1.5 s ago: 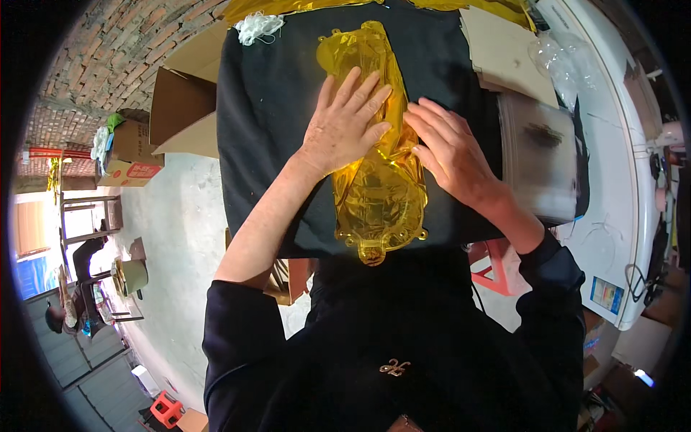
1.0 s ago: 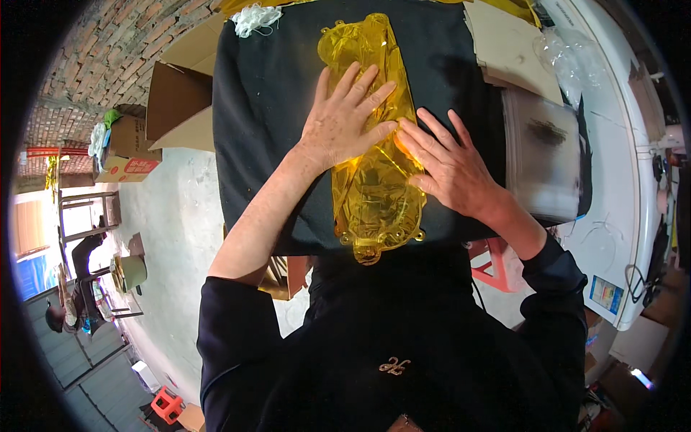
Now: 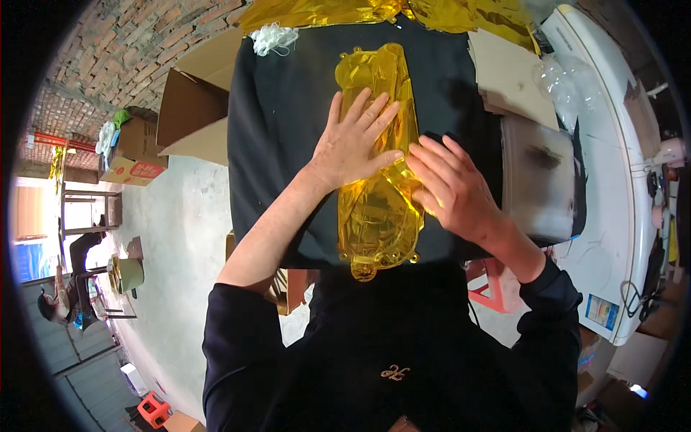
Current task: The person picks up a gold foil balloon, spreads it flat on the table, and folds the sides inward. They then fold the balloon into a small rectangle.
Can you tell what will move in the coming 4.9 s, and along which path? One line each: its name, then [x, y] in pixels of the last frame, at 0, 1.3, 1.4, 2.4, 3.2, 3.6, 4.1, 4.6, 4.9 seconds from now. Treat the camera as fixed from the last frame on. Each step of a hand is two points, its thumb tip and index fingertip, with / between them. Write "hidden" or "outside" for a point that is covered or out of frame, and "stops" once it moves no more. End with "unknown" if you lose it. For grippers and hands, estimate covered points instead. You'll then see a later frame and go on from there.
gold foil balloon: [380, 170] [381, 160] [380, 161] [380, 167] [389, 200] [392, 232] [394, 227] [395, 228] [395, 182]
left hand: [398, 154]/[394, 103] [370, 147]/[380, 127] [370, 148]/[380, 127] [371, 142]/[380, 124] [379, 194]/[390, 166] [385, 236]/[392, 207] [382, 236]/[393, 208] [384, 237]/[395, 206] [384, 220]/[404, 202]
right hand: [420, 191]/[411, 161] [408, 115]/[397, 108] [409, 116]/[397, 108] [409, 233]/[396, 211] [414, 264]/[411, 251] [423, 308]/[418, 289] [416, 264]/[397, 258] [405, 274]/[391, 254] [419, 227]/[410, 213]

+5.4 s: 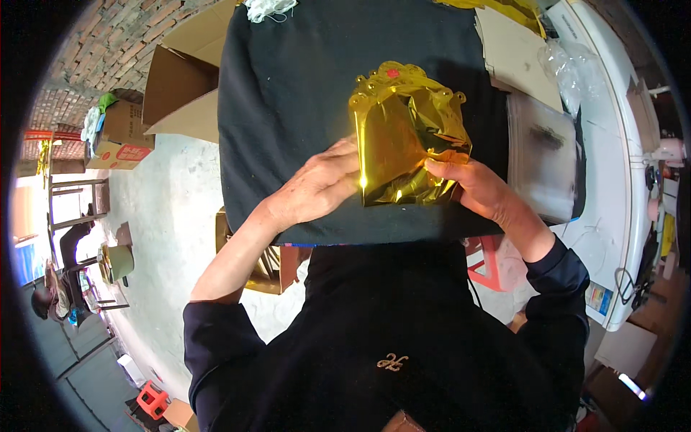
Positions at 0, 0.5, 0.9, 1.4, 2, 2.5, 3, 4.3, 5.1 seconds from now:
gold foil balloon: [408, 138] [409, 134] [407, 116] [402, 109] [397, 103] [395, 94] [383, 86] [381, 94] [387, 95]
left hand: [358, 184]/[378, 166] [368, 201]/[359, 189] [367, 186]/[359, 176] [360, 182]/[353, 161] [361, 177]/[351, 161] [358, 163]/[352, 149] [360, 155]/[355, 151] [349, 152]/[349, 151] [359, 148]/[347, 153]
right hand: [429, 163]/[412, 152] [428, 154]/[409, 144] [427, 128]/[408, 120] [419, 116]/[407, 118] [414, 108]/[401, 109] [412, 96]/[401, 96] [402, 88]/[394, 93] [431, 139]/[429, 132] [431, 136]/[439, 148]

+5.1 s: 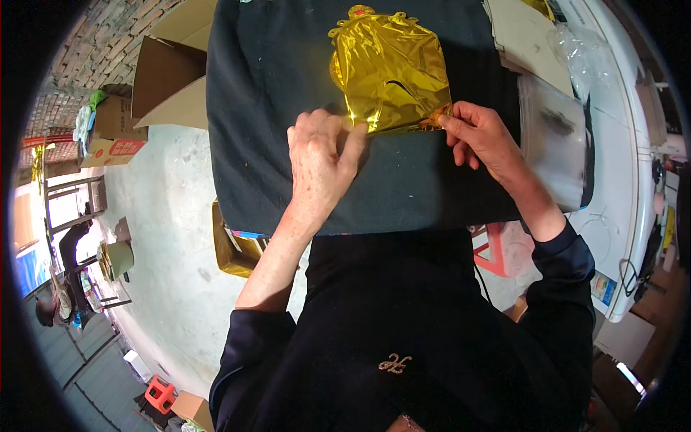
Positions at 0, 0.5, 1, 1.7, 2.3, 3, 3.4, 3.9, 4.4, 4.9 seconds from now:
left hand: [361, 130]/[348, 136] [357, 128]/[346, 135] [357, 141]/[349, 136] [358, 134]/[351, 136] [363, 117]/[351, 122] [355, 109]/[345, 116] [373, 108]/[358, 66] [405, 127]/[405, 78] [407, 131]/[403, 75] [406, 134]/[404, 75]
right hand: [439, 117]/[447, 130] [437, 121]/[444, 134] [444, 116]/[444, 124] [443, 127]/[446, 136] [436, 134]/[443, 141] [433, 137]/[441, 141] [434, 135]/[443, 142] [435, 132]/[443, 142] [436, 64]/[440, 75] [428, 53]/[427, 58]

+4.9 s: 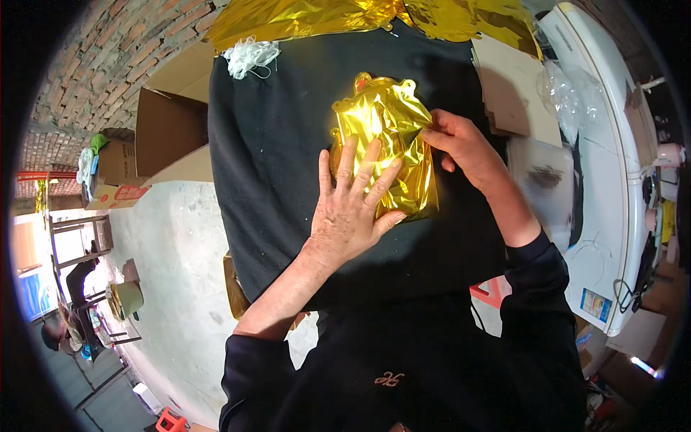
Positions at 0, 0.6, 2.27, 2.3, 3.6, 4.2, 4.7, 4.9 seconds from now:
gold foil balloon: [383, 149] [383, 151] [378, 154] [377, 153] [385, 157] [378, 154] [367, 164] [362, 169]
left hand: [402, 215]/[398, 160] [399, 209]/[396, 158] [398, 140]/[403, 101] [398, 139]/[402, 99] [367, 206]/[340, 196] [347, 198]/[326, 175] [329, 192]/[313, 175] [327, 183]/[323, 180]
right hand: [420, 130]/[419, 134] [430, 184]/[424, 169] [404, 178]/[413, 134] [405, 178]/[413, 134] outside [421, 161]/[420, 132] [407, 160]/[403, 148] [401, 166]/[397, 154]

